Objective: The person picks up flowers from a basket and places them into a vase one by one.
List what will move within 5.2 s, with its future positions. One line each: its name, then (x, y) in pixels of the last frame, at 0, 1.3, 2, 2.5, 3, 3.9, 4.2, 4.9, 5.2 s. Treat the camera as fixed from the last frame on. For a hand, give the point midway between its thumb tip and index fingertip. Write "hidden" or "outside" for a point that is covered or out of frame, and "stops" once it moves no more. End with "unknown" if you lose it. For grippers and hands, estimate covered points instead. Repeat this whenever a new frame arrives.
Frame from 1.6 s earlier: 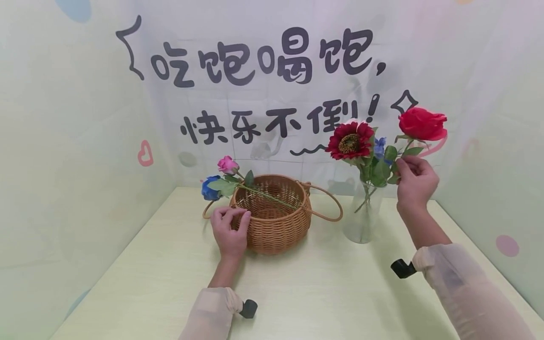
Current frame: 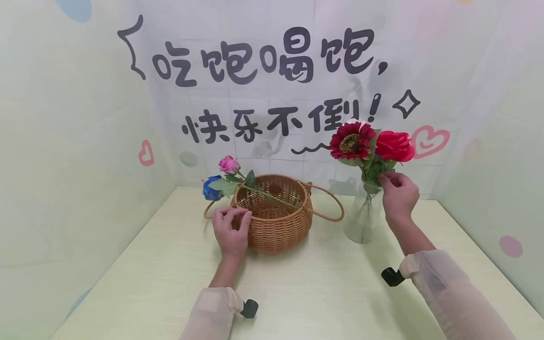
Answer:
red rose: (394, 147) (390, 164) stops
right hand: (374, 174) (373, 183) (366, 193) (346, 194) (313, 192) (275, 185) (269, 183) (256, 185) (257, 190)

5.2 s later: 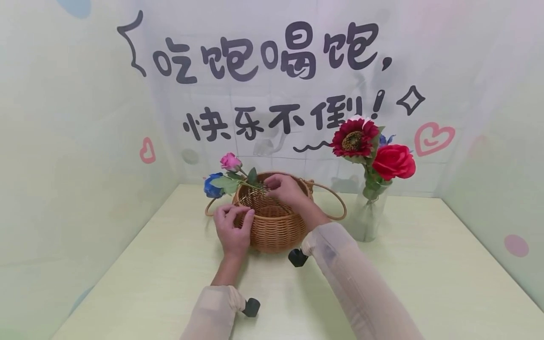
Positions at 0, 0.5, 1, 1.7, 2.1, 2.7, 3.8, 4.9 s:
large blue rose: (213, 185) (216, 187) (210, 176) (217, 136) (220, 124) (247, 97) (304, 103) (346, 134)
right hand: (258, 189) (258, 191) (258, 188) (265, 173) (268, 168) (273, 166) (305, 183) (350, 200)

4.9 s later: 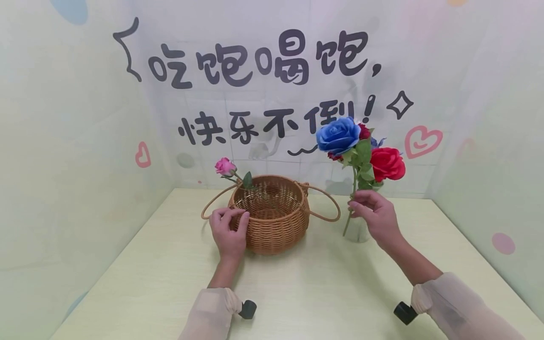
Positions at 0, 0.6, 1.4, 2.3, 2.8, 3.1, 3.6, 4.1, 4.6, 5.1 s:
large blue rose: (338, 137) (360, 116) (386, 81) (407, 86) (419, 100) (417, 88) (401, 101) (403, 109) (398, 108) (407, 104)
right hand: (343, 201) (363, 179) (374, 152) (383, 154) (383, 164) (384, 160) (375, 169) stops

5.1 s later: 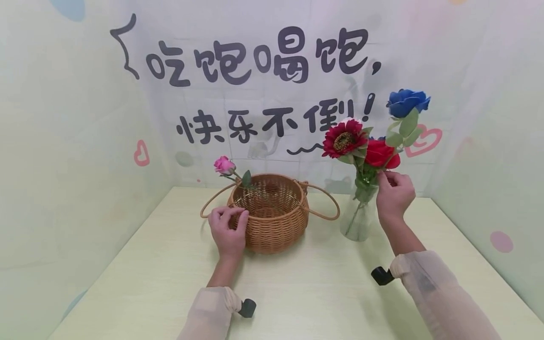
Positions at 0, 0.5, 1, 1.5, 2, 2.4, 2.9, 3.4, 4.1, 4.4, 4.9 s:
large blue rose: (407, 103) (403, 104) (404, 118) (452, 152) (447, 158) (448, 161) (445, 162) (440, 160) (438, 166) stops
right hand: (374, 172) (370, 172) (369, 180) (375, 179) (374, 180) (375, 180) (376, 180) (376, 180) (366, 193) (352, 193) (327, 191)

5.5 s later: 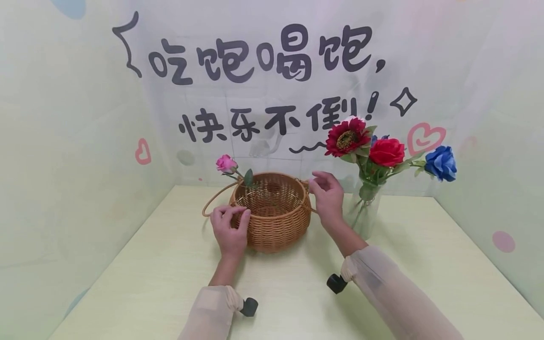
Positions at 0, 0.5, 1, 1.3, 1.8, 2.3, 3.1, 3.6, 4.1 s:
pink rose: (226, 164) (226, 164) (226, 164) (226, 164) (226, 164) (226, 166) (229, 153) (236, 141) (247, 129)
right hand: (302, 177) (284, 172) (265, 172) (255, 176) (253, 185) (252, 197) (252, 194) (253, 188) (256, 177)

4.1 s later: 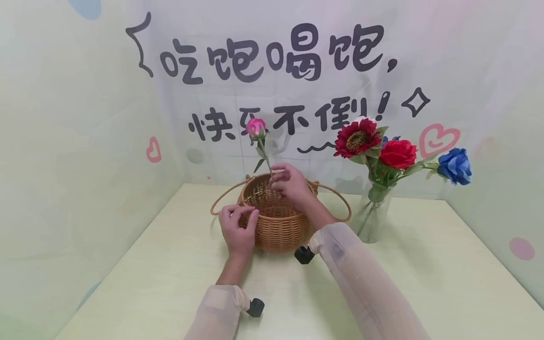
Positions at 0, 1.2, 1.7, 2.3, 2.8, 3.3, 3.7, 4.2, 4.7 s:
pink rose: (256, 128) (278, 87) (313, 69) (355, 82) (398, 88) (443, 82) (474, 81) (513, 74) (504, 89)
right hand: (264, 177) (278, 162) (297, 156) (327, 164) (357, 167) (387, 160) (402, 153) (418, 148) (412, 152)

